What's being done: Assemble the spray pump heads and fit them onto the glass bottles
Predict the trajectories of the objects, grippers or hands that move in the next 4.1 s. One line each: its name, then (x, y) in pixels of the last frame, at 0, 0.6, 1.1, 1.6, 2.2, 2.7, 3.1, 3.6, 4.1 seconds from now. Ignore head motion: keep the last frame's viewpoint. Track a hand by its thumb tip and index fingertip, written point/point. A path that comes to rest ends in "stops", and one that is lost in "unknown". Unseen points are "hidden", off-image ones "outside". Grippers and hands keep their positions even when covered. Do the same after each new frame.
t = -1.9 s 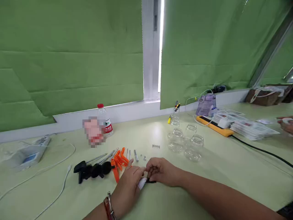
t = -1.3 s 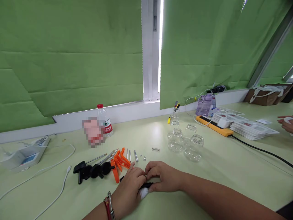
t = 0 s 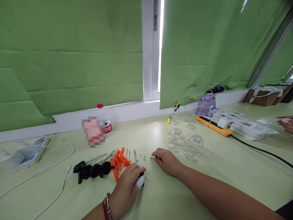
left hand: (143, 176)/(149, 172) (144, 179)/(151, 174) (143, 180)/(150, 176) (144, 180)/(150, 179) (144, 180)/(150, 178) (144, 180)/(149, 179) (144, 180)/(149, 178) (144, 180)/(149, 178) (145, 181)/(150, 180)
right hand: (156, 159)/(151, 157) (155, 163)/(146, 162) (159, 162)/(154, 162) (161, 162)/(157, 163) (161, 162)/(157, 163) (160, 160)/(155, 160) (160, 159)/(156, 155) (158, 164)/(156, 167) (151, 169)/(147, 173)

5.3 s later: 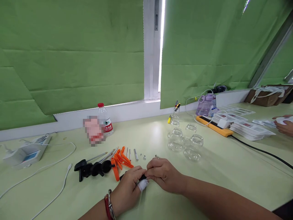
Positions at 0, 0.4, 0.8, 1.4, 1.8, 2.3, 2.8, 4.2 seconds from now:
black plastic nozzle tube: (143, 177) (143, 177) (144, 176) (144, 176) (144, 177) (144, 176) (144, 177) (151, 178)
small metal spring: (157, 156) (157, 156) (157, 156) (157, 154) (150, 167) hidden hidden hidden
left hand: (147, 179)/(151, 182) (147, 180)/(151, 181) (146, 180)/(150, 178) (146, 179)/(150, 178) (146, 181)/(150, 181) (148, 179)/(150, 182) (148, 180)/(152, 181) (135, 175)/(146, 175)
right hand: (149, 176)/(145, 179) (149, 176)/(145, 180) (159, 152)/(156, 150) (160, 155)/(154, 150) (152, 166)/(147, 162) (151, 173)/(145, 172) (152, 175)/(145, 176) (149, 166)/(151, 168)

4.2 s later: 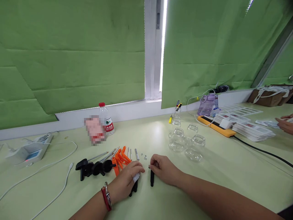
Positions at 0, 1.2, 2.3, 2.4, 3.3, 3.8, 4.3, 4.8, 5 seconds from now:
black plastic nozzle tube: (152, 178) hidden hidden hidden hidden hidden (164, 149) stops
bunch of black nozzle tubes: (134, 187) (139, 180) (154, 147) (154, 145) (152, 144) (154, 146) (156, 147) stops
black pump head with metal rod: (82, 164) (82, 164) (82, 164) (82, 164) (82, 173) (85, 164) (87, 147) (95, 148) (100, 150)
orange trigger lever: hidden hidden hidden hidden hidden hidden (125, 158) (124, 159) (127, 146)
left hand: (136, 175)/(147, 175) (135, 162)/(140, 161) (136, 163)/(140, 164) (136, 163)/(140, 164) (98, 148)/(95, 147) (92, 160)/(86, 164) (96, 148)/(91, 152) (107, 146)/(102, 150) (112, 147)/(106, 153)
right hand: (151, 166)/(152, 168) outside/(129, 186) (154, 167)/(151, 151) (152, 164)/(150, 150) (151, 161)/(149, 147) unknown

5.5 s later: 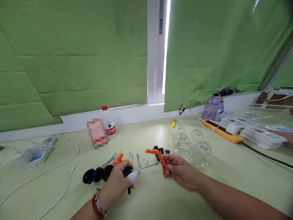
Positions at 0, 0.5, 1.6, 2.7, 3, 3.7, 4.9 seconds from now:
black pump head with metal rod: (128, 172) (129, 173) (133, 177) (135, 179) (135, 180) (136, 180) (138, 182)
orange trigger lever: (159, 156) (154, 168) (154, 170) (153, 175) (153, 175) stops
left hand: (140, 173)/(133, 173) (139, 173)/(134, 174) (142, 185)/(139, 171) (147, 191)/(143, 176) (147, 191)/(143, 176) (147, 191)/(143, 176) (148, 196)/(145, 178)
right hand: (167, 166)/(162, 158) (167, 175)/(160, 166) (165, 181)/(160, 171) (165, 189)/(160, 186) (165, 189)/(166, 187) (164, 190)/(165, 188) (164, 192)/(160, 190)

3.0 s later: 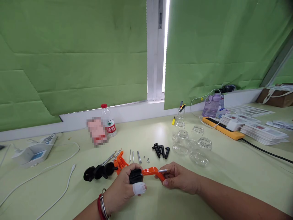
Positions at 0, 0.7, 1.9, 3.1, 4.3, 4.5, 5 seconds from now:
black pump head with metal rod: (136, 177) (136, 177) (138, 179) (138, 181) (141, 185) (142, 186) (143, 187)
orange trigger lever: (153, 172) (153, 172) (153, 174) (152, 176) (151, 181) (150, 182) (148, 183)
left hand: (147, 188)/(143, 173) (147, 188)/(143, 173) (148, 193)/(145, 175) (150, 195)/(146, 179) (154, 201)/(148, 183) (154, 202)/(149, 185) (156, 203)/(150, 185)
right hand: (165, 186)/(166, 184) (164, 186)/(166, 184) (165, 188)/(160, 186) (164, 191)/(159, 189) (164, 197)/(166, 193) (163, 198)/(167, 195) (163, 200)/(168, 196)

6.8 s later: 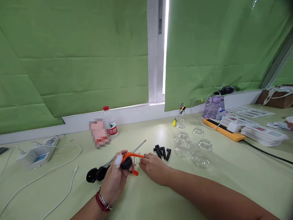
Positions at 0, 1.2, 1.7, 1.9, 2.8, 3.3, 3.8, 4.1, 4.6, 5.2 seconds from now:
black pump head with metal rod: (126, 163) (129, 164) (130, 166) (132, 168) (145, 181) (145, 181) (145, 183) stops
orange trigger lever: (131, 155) (134, 156) (135, 157) (138, 159) (145, 174) (145, 174) (142, 178) (142, 178) stops
left hand: (124, 154)/(129, 153) (125, 154)/(131, 153) (127, 155)/(133, 154) (128, 156)/(135, 156) (143, 168)/(149, 172) (142, 168)/(148, 173) (141, 169)/(148, 172) (142, 168)/(149, 169) (142, 168)/(149, 167) (142, 169)/(145, 168)
right hand: (143, 167)/(144, 168) (146, 187)/(145, 186) (142, 204)/(143, 205) (143, 204)/(144, 205) (147, 165)/(143, 165) (145, 166)/(141, 166) (144, 171)/(140, 171) (145, 173)/(140, 172) (145, 174)/(139, 173) (145, 175)/(138, 179)

